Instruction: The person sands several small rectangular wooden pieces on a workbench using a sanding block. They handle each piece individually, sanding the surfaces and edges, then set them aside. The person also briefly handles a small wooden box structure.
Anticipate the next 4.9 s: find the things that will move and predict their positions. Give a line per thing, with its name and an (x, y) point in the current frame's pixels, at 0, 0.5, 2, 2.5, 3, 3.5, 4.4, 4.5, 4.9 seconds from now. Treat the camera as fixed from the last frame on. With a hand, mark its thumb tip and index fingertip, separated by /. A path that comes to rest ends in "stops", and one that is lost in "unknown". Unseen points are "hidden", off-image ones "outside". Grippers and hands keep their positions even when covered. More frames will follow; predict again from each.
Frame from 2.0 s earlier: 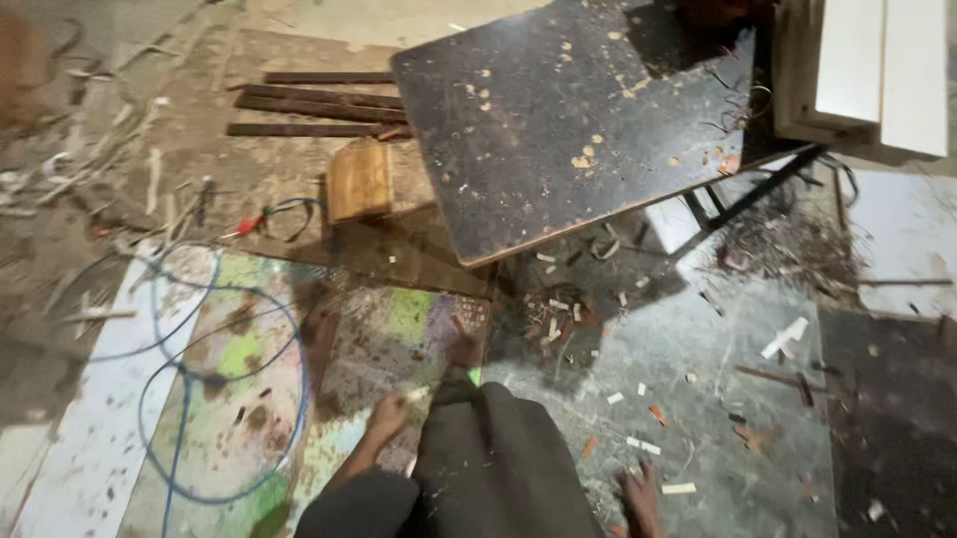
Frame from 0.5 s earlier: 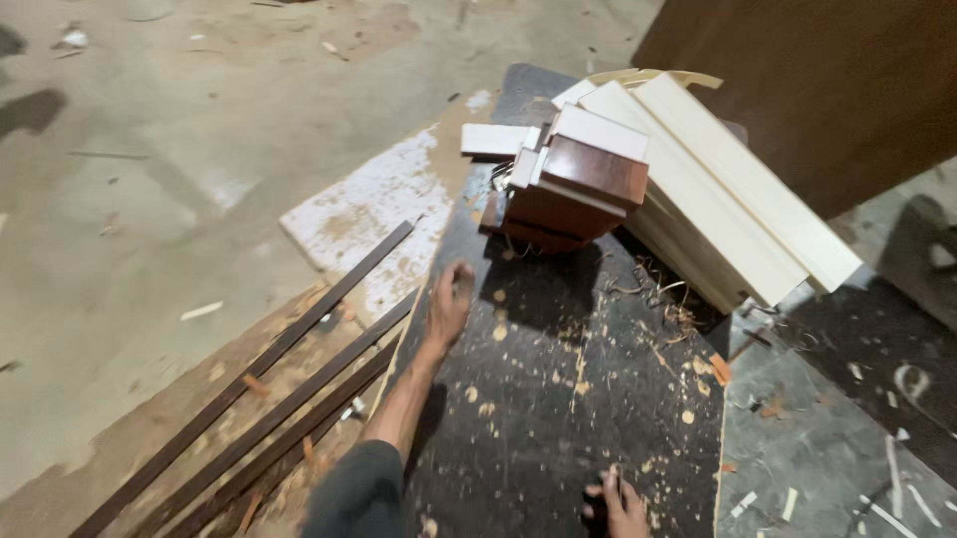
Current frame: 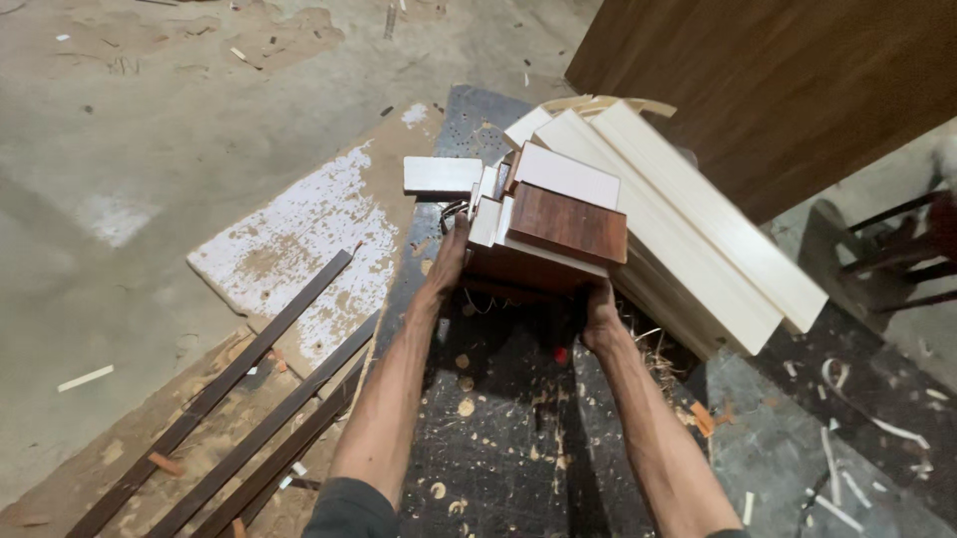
flat metal scraping tool with red end: (564, 350) (552, 411) outside outside outside outside outside outside outside
pile of small laminated wooden pieces: (546, 224) (538, 269) (478, 350) stops
left hand: (468, 193)/(487, 194) (471, 267)/(470, 246) (498, 511)/(458, 460) outside/(502, 527) outside outside outside outside outside
right hand: (593, 229)/(553, 240) (578, 300)/(546, 306) outside outside outside outside outside outside outside

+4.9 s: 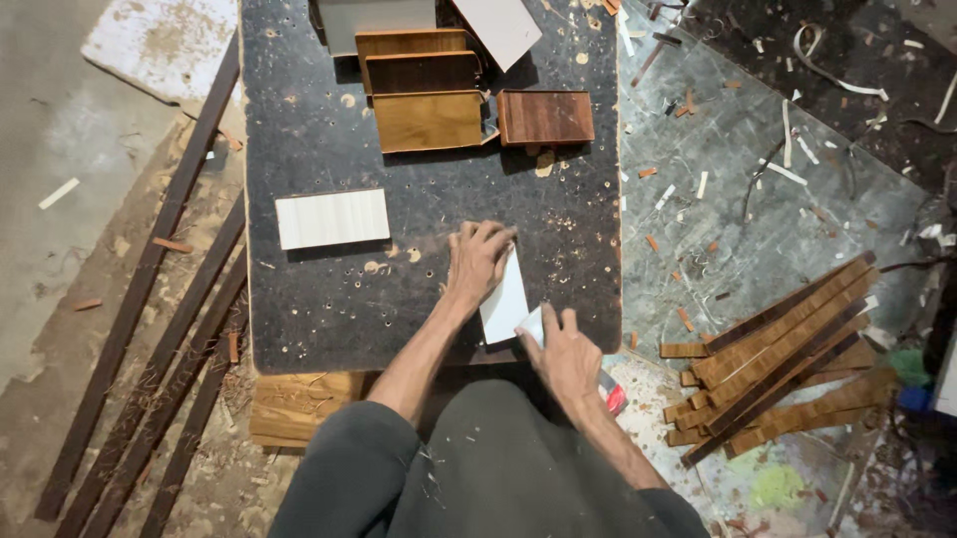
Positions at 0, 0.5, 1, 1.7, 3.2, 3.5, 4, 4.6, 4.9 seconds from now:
white rectangular wooden piece: (504, 297) (507, 310) (500, 301) (504, 303) (518, 289) (522, 301) (485, 315) (489, 322) (477, 294)
flat metal scraping tool with red end: (568, 357) (562, 286) (563, 295) (597, 322) (589, 286) (566, 265) (549, 290) (541, 190) (564, 244)
left hand: (514, 245)/(520, 226) (506, 262)/(515, 236) (462, 242)/(443, 229) (525, 281)/(529, 256) (495, 253)/(493, 234) (492, 262)/(496, 239) (488, 260)/(487, 255) (493, 265)/(488, 269) (438, 277)/(419, 267)
right hand: (520, 331)/(546, 305) (508, 271)/(528, 240) (510, 290)/(530, 256) (545, 309)/(564, 280) (529, 296)/(538, 262) (508, 273)/(513, 237) (501, 285)/(512, 251) (506, 267)/(478, 248) (496, 282)/(492, 244)

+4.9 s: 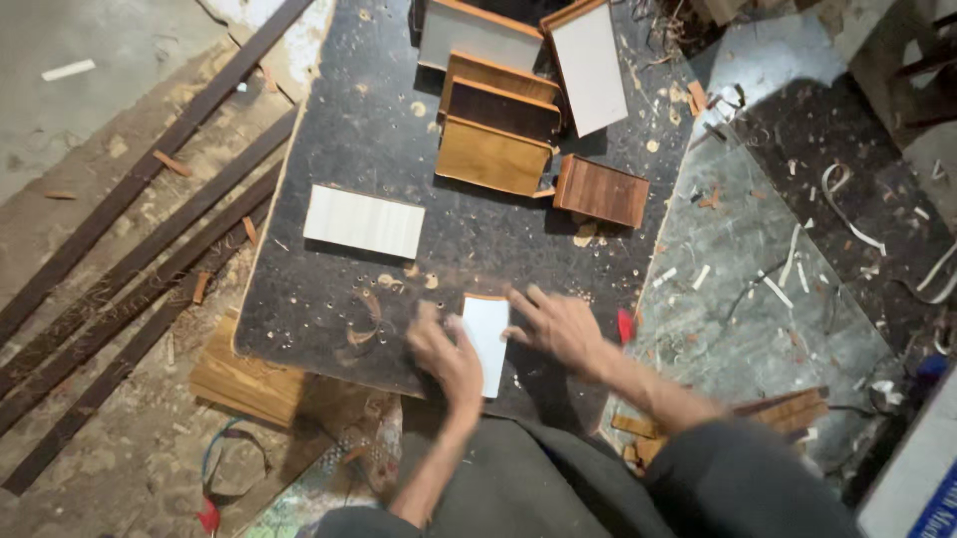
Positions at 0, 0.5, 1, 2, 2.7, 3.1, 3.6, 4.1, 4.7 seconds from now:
white rectangular wooden piece: (484, 342) (459, 328) (458, 329) (456, 315) (504, 321) (519, 316) (515, 318) (499, 312) (453, 317)
flat metal scraping tool with red end: (580, 321) (556, 359) (553, 361) (558, 249) (605, 391) (580, 374) (571, 348) (591, 307) (576, 318)
left hand: (452, 312)/(436, 296) (497, 303)/(499, 278) (490, 307)/(497, 279) (489, 303)/(478, 289) (516, 309)/(527, 295) (525, 271)/(522, 249) (517, 265)/(523, 246) (488, 270)/(476, 252) (513, 283)/(517, 270)
right hand: (503, 334)/(511, 295) (510, 331)/(534, 306) (505, 328)/(529, 303) (498, 312)/(484, 276) (567, 381)/(594, 345) (531, 337)/(558, 309) (516, 301)/(542, 268) (500, 305)/(514, 259) (496, 305)/(513, 265)

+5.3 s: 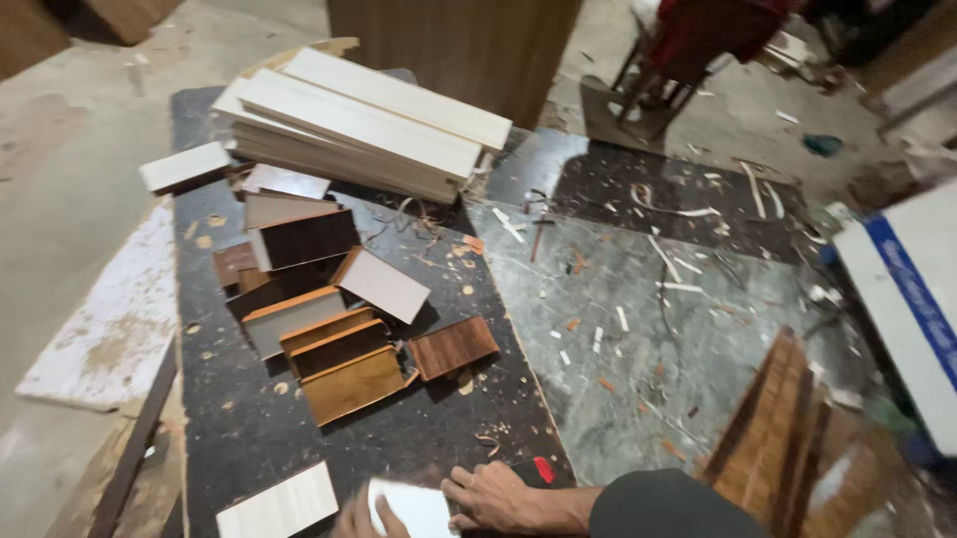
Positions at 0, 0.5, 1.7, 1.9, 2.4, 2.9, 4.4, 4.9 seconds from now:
white rectangular wooden piece: (411, 510) (412, 493) (436, 490) (426, 486) (427, 493) outside (412, 536) (482, 499)
flat metal scraping tool with red end: (517, 475) (484, 475) (522, 495) (504, 471) (522, 503) (498, 457) (578, 446) (528, 494)
left hand: (387, 462)/(376, 449) (393, 449)/(395, 433) (422, 450)/(406, 444) (419, 442)/(407, 436) (411, 469)/(406, 456) (418, 487)/(406, 465) (539, 499)/(528, 465) (451, 478)/(460, 463)
right hand: (449, 532)/(446, 490) (409, 504)/(417, 458) (428, 507)/(438, 460) (422, 503)/(428, 461) (432, 517)/(442, 472) (434, 506)/(435, 475) (547, 409)/(559, 395) (511, 487)/(501, 463)

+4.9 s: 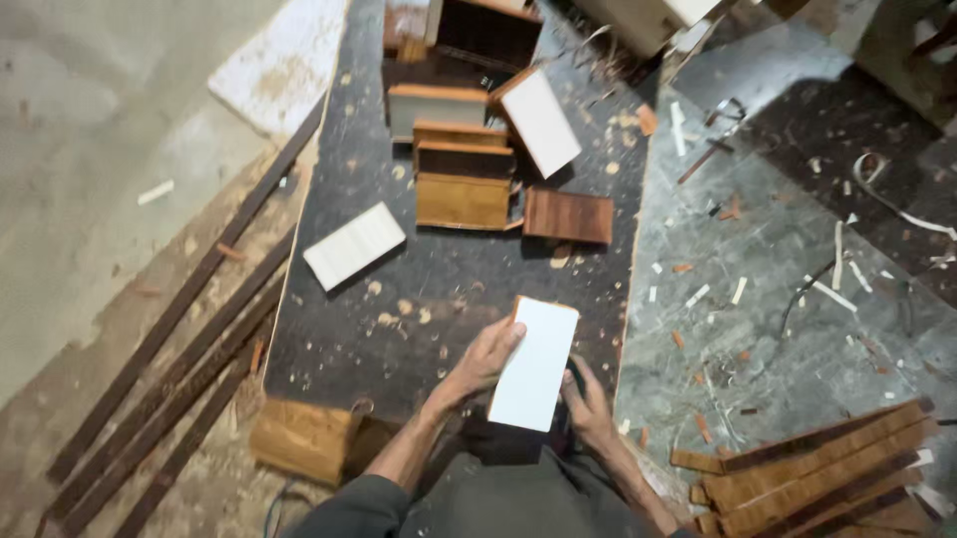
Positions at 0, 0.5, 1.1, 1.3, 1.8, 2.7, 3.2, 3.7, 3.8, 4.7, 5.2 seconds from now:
white rectangular wooden piece: (534, 363) (618, 150) (612, 142) stops
cream wood-grain rectangular piece: (354, 247) (344, 242) (527, 387) (509, 368) (516, 368) (500, 373) (498, 359) (486, 364) (480, 366) (471, 357) (474, 337)
flat metal scraping tool with red end: (576, 383) (657, 185) (592, 375) (587, 434) (577, 401) (564, 324) (578, 414) (572, 371) (575, 357) (580, 325) (547, 345)
left hand: (517, 332)/(529, 325) (397, 249)/(322, 199) (526, 393)/(551, 372) (505, 351)/(513, 317) (518, 324)/(528, 308) (475, 342)/(453, 321) (490, 306)/(491, 294) (507, 333)/(508, 316) (504, 332)/(505, 316) (447, 352)/(422, 335) (458, 297)/(467, 281)
right hand: (564, 368)/(564, 345) (623, 147)/(633, 139) (574, 375)/(593, 330) (547, 424)/(577, 375) (526, 370)/(550, 346) (490, 357)/(484, 315) (538, 403)/(560, 373) (517, 353)/(534, 327) (514, 344)/(530, 317) (507, 348)/(509, 316) (481, 334)/(498, 302)

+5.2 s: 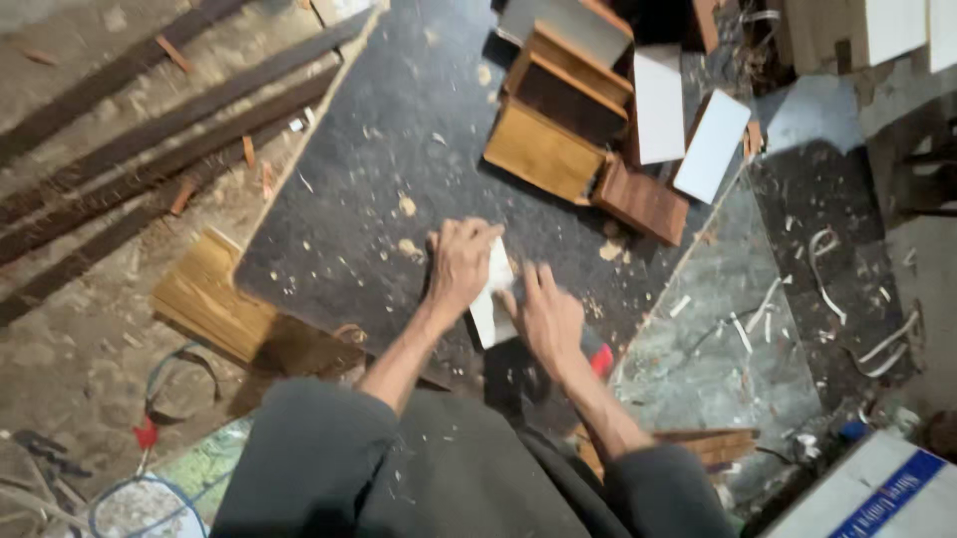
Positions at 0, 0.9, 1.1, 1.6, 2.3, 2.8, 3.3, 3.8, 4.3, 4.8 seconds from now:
cream wood-grain rectangular piece: (490, 294) (447, 294) (441, 288) (418, 289) (428, 274) (460, 313) (464, 313) (462, 329) (452, 319) (434, 314)
flat metal scraping tool with red end: (559, 327) (545, 346) (556, 310) (552, 300) (619, 322) (528, 381) (525, 371) (564, 267) (544, 303) (540, 321)
left hand: (490, 246)/(505, 232) (473, 269)/(487, 249) (477, 267)/(485, 245) (486, 304)/(479, 280) (432, 310)/(460, 261) (468, 272)/(462, 240) (466, 262)/(477, 249) (472, 282)/(476, 266) (451, 285)/(434, 261) (478, 285)/(484, 267)
right hand: (494, 290)/(524, 264) (486, 311)/(512, 282) (484, 282)/(504, 254) (479, 298)/(485, 256) (587, 316)/(621, 288) (492, 361)/(523, 329) (468, 327)/(498, 299) (485, 293)/(486, 249) (470, 309)/(482, 267) (484, 296)/(507, 268)

